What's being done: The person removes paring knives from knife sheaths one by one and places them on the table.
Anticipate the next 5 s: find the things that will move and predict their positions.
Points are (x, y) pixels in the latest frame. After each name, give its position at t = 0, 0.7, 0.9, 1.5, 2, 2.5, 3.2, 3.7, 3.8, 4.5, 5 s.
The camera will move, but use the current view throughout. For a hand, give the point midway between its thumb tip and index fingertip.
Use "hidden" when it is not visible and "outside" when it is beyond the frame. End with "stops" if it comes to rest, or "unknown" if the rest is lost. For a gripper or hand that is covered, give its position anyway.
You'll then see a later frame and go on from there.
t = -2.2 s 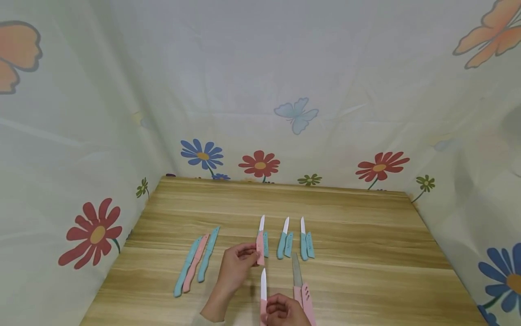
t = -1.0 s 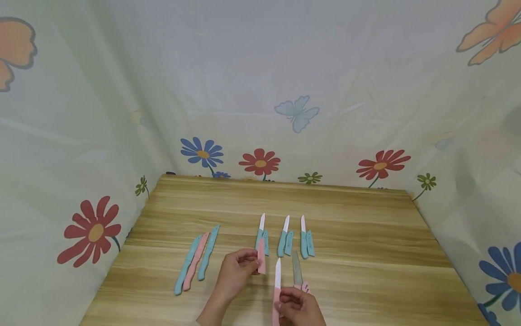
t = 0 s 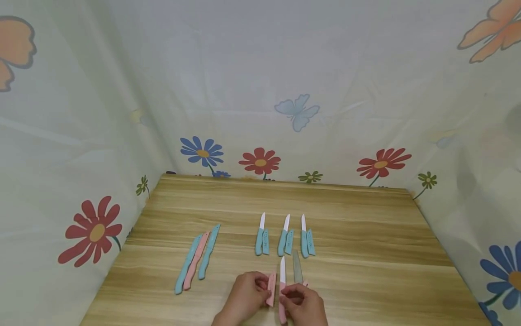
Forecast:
left hand: (275, 285) (276, 287) (275, 288) (275, 288) (276, 289) (275, 288) (256, 278) (238, 266) (234, 264) (223, 264) (220, 264)
right hand: (283, 291) (281, 291) (282, 292) (282, 292) (283, 294) (283, 292) (268, 282) (255, 275) (252, 273) (231, 273) (225, 272)

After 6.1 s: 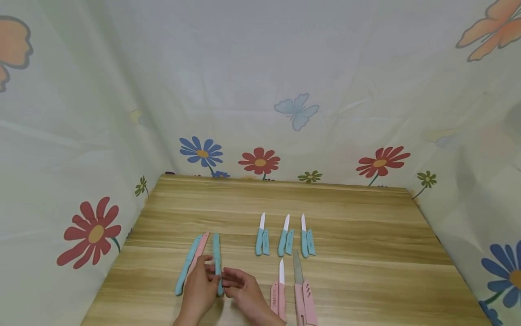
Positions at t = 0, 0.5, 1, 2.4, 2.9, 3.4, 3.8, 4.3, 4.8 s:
teal paring knife with white blade: (218, 269) (227, 270) (237, 272) (256, 277) (265, 276) (272, 276) (274, 273) (276, 271) (279, 270)
teal knife sheath: (217, 248) (226, 247) (237, 249) (257, 253) (266, 252) (274, 251) (276, 249) (277, 247) (280, 247)
left hand: (222, 262) (230, 263) (242, 270) (260, 279) (270, 278) (277, 274) (279, 270) stops
right hand: (230, 276) (238, 273) (245, 274) (260, 277) (269, 276) (276, 273) (280, 271) stops

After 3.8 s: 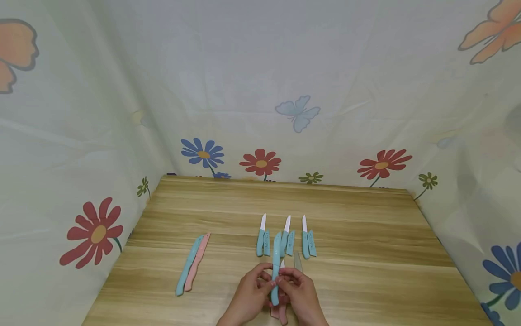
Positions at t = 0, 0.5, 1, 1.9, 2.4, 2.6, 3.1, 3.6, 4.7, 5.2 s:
teal knife sheath: (277, 250) (278, 248) (281, 247) (285, 248) (282, 249) (282, 248) (280, 248) (279, 246) (271, 237) (266, 233)
left hand: (280, 271) (282, 269) (283, 269) (285, 263) (283, 247) (284, 246) (282, 244) (281, 242) (273, 233) (268, 230)
right hand: (281, 271) (282, 270) (284, 270) (288, 271) (286, 273) (286, 273) (285, 273) (284, 274) (280, 285) (281, 286)

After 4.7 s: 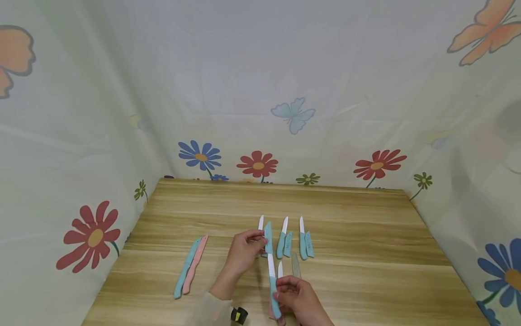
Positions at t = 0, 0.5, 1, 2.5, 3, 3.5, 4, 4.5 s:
teal paring knife with white blade: (273, 281) (274, 282) (275, 278) (249, 231) (243, 229) stops
teal knife sheath: (269, 238) (263, 234) (263, 237) (236, 233) stops
left hand: (271, 234) (266, 232) (265, 234) (239, 230) (236, 232) stops
right hand: (278, 286) (279, 287) (280, 281) (254, 235) (249, 233) stops

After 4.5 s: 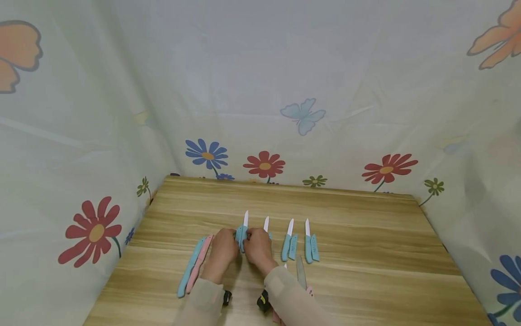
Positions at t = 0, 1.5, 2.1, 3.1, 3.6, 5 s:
pink paring knife in pink sheath: (199, 263) (199, 263) (208, 253) (213, 269) (218, 267) (245, 266)
left hand: (241, 235) (217, 251) (216, 257) (214, 255) (219, 252) (247, 253)
right hand: (250, 235) (228, 258) (221, 264) (221, 271) (225, 269) (250, 255)

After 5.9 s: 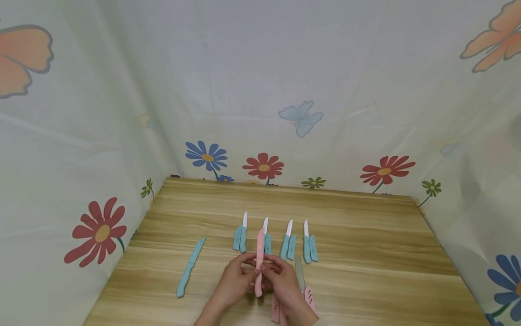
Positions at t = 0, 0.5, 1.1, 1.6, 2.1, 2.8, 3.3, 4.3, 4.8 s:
left hand: (264, 260) (269, 258) (270, 258) (269, 261) (268, 261) (265, 244) stops
right hand: (265, 257) (271, 257) (272, 257) (271, 258) (271, 259) (271, 261) (269, 263) (267, 268) (266, 270)

